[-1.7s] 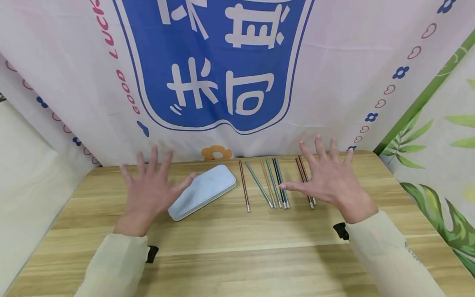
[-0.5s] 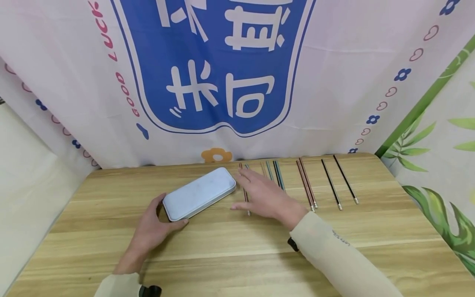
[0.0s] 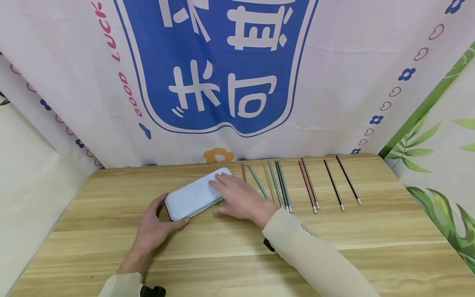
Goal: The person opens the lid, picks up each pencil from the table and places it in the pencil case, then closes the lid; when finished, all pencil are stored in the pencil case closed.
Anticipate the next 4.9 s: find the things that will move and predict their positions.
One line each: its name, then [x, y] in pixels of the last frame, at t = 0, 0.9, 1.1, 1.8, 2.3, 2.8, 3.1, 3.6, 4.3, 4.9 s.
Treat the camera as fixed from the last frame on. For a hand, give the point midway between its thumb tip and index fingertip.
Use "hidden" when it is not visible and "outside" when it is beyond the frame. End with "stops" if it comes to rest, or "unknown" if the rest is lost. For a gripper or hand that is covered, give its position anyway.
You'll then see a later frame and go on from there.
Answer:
light blue pencil case: [200, 195] [202, 194] [201, 195] [201, 194] [202, 195] [202, 195] [202, 195] [202, 195] [201, 193] [196, 185]
right hand: [205, 196] [196, 199] [196, 199] [197, 207] [189, 208] [206, 196] [219, 187] [220, 187] [217, 168] [215, 162]

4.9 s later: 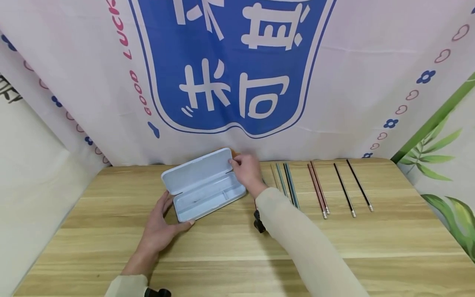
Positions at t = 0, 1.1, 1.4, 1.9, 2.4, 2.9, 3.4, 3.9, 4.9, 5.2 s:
right hand: [223, 162] [256, 171] [304, 186] [359, 193] [374, 195] [371, 198] [367, 199] [364, 200] [362, 204] [364, 205]

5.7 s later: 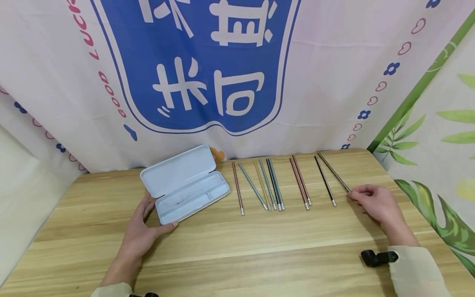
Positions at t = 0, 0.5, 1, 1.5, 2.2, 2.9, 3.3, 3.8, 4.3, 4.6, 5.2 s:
black pencil with eraser: [335, 174] [337, 165] [333, 163] [315, 161] [282, 178] [251, 188] [224, 193] [201, 193] [191, 198] stops
right hand: [344, 193] [347, 186] [343, 184] [328, 183] [300, 195] [275, 198] [251, 188] [222, 180] [210, 182] stops

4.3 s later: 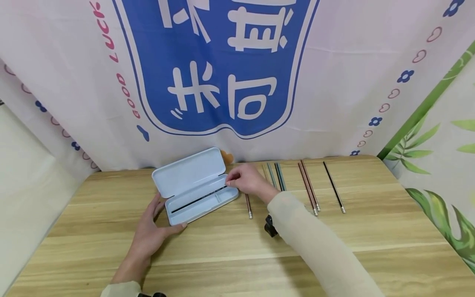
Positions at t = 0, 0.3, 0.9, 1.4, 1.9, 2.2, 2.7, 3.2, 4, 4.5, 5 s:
right hand: [220, 184] [218, 185] [217, 185] [217, 186] [217, 187] [216, 179] [245, 154] [288, 165] [325, 195] [337, 201] [338, 204]

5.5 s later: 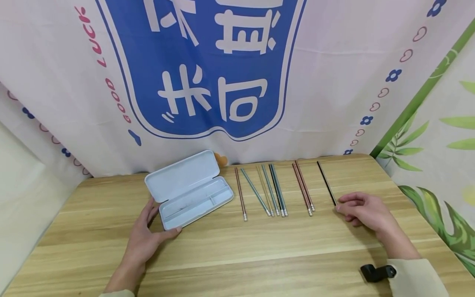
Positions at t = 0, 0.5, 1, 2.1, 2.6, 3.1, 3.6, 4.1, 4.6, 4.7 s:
black pencil with eraser: [328, 186] [328, 186] [326, 186] [330, 184] [332, 173] [323, 175] [299, 179] [265, 182] [233, 185] [228, 185]
right hand: [330, 204] [331, 206] [331, 208] [336, 203] [340, 198] [333, 200] [314, 202] [286, 197] [259, 187] [254, 185]

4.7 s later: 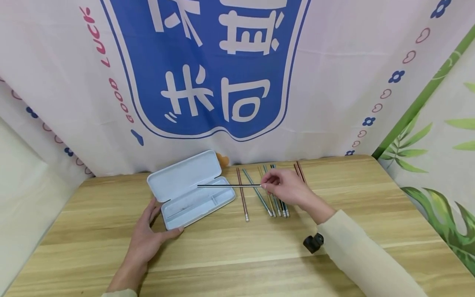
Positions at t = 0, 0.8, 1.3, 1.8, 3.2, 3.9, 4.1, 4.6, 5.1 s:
black pencil with eraser: [230, 186] [201, 193] [196, 200] stops
right hand: [256, 185] [222, 178] [216, 182] [214, 185] [211, 186] [245, 168] [258, 175] [285, 188] [301, 197]

